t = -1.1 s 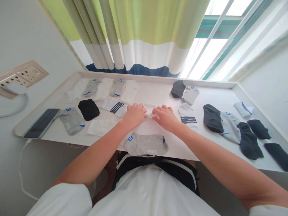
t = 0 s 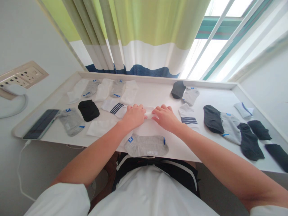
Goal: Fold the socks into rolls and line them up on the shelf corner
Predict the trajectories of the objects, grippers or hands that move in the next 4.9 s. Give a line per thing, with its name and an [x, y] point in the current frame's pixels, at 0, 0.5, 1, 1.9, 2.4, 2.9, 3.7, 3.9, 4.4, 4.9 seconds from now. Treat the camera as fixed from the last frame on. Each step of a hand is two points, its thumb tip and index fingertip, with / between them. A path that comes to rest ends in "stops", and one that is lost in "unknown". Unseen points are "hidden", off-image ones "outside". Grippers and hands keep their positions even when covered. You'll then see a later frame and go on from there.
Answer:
plain white pair of socks: [148, 113] [150, 113] [149, 113] [150, 112] [150, 112] [149, 111] [150, 110] [151, 110] [153, 105] [159, 102]
left hand: [145, 116]/[143, 116] [145, 115]/[146, 114] [146, 113]/[145, 115] [147, 112]/[146, 113] [147, 111]/[145, 112] [147, 113]/[147, 110] [147, 114]/[148, 108] [147, 115]/[148, 110] [152, 107]/[151, 105] [156, 100]/[156, 99]
right hand: [153, 117]/[152, 116] [153, 117]/[153, 116] [153, 117]/[153, 114] [152, 114]/[153, 111] [153, 113]/[152, 111] [152, 113]/[152, 111] [153, 113]/[152, 110] [153, 114]/[152, 111] [158, 106]/[160, 105] [168, 99]/[168, 100]

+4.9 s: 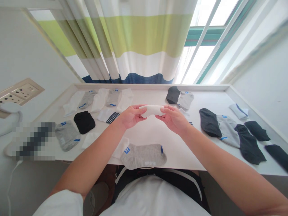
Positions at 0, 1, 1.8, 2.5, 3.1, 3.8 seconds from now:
plain white pair of socks: [153, 110] [241, 84] [235, 94] stops
left hand: [149, 109]/[150, 107] [236, 80]/[228, 77] [233, 92]/[229, 88] [231, 94]/[229, 92] [231, 93]/[227, 91] [230, 92]/[227, 90]
right hand: [161, 108]/[161, 108] [236, 89]/[242, 92] [231, 99]/[235, 94] [232, 99]/[234, 95] [230, 97]/[233, 94] [234, 94]/[236, 92]

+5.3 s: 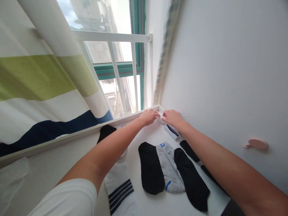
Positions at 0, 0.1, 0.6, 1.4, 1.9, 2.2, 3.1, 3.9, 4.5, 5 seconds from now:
white sock with dark stripes: [121, 193] [121, 193] [121, 193] [121, 193] [121, 193] [122, 192] [51, 211] outside outside outside
left hand: [156, 118]/[160, 118] [155, 118]/[160, 118] [153, 120]/[159, 117] [151, 120]/[153, 119] [112, 171]/[111, 167] [114, 172]/[114, 168] [55, 178]/[60, 172] [57, 208]/[70, 178] outside outside
right hand: [163, 118]/[163, 117] [163, 119]/[163, 119] [163, 119]/[163, 118] [161, 119]/[162, 118] [141, 210]/[141, 209] outside outside outside outside outside

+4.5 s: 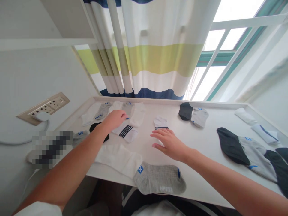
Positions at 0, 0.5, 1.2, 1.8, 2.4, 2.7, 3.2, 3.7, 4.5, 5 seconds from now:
white sock with dark stripes: [126, 131] [125, 131] [158, 123] [166, 126] [166, 126] [170, 123] [172, 124] [163, 128] [164, 130] [163, 130]
left hand: [127, 116]/[126, 120] [116, 127]/[114, 127] [154, 112]/[154, 108] [167, 112]/[162, 111] [166, 112]/[162, 111] [169, 107]/[162, 106] [168, 109]/[165, 107] [163, 115]/[161, 112] [164, 118]/[162, 117] [163, 119]/[160, 117]
right hand: [152, 145]/[150, 137] [136, 137]/[135, 137] [165, 139]/[167, 138] [175, 139]/[172, 137] [170, 142]/[172, 137] [172, 140]/[175, 129] [173, 144]/[171, 139] [170, 143]/[164, 137] [171, 139]/[166, 137] [170, 138]/[167, 139]

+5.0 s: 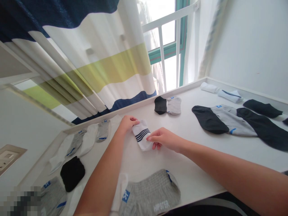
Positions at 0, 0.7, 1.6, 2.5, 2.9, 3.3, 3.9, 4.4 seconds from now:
left hand: [141, 123]/[138, 122] [140, 123]/[137, 121] [138, 122]/[139, 120] [134, 116]/[137, 115] [144, 151]/[144, 149] [143, 149]/[144, 150] [139, 137]/[141, 137] [140, 142]/[140, 139]
right hand: [147, 141]/[146, 143] [152, 142]/[149, 143] [149, 149]/[149, 147] [150, 146]/[148, 148] [150, 146]/[149, 149] [152, 147]/[149, 149] [146, 138]/[146, 141] [140, 121]/[140, 121]

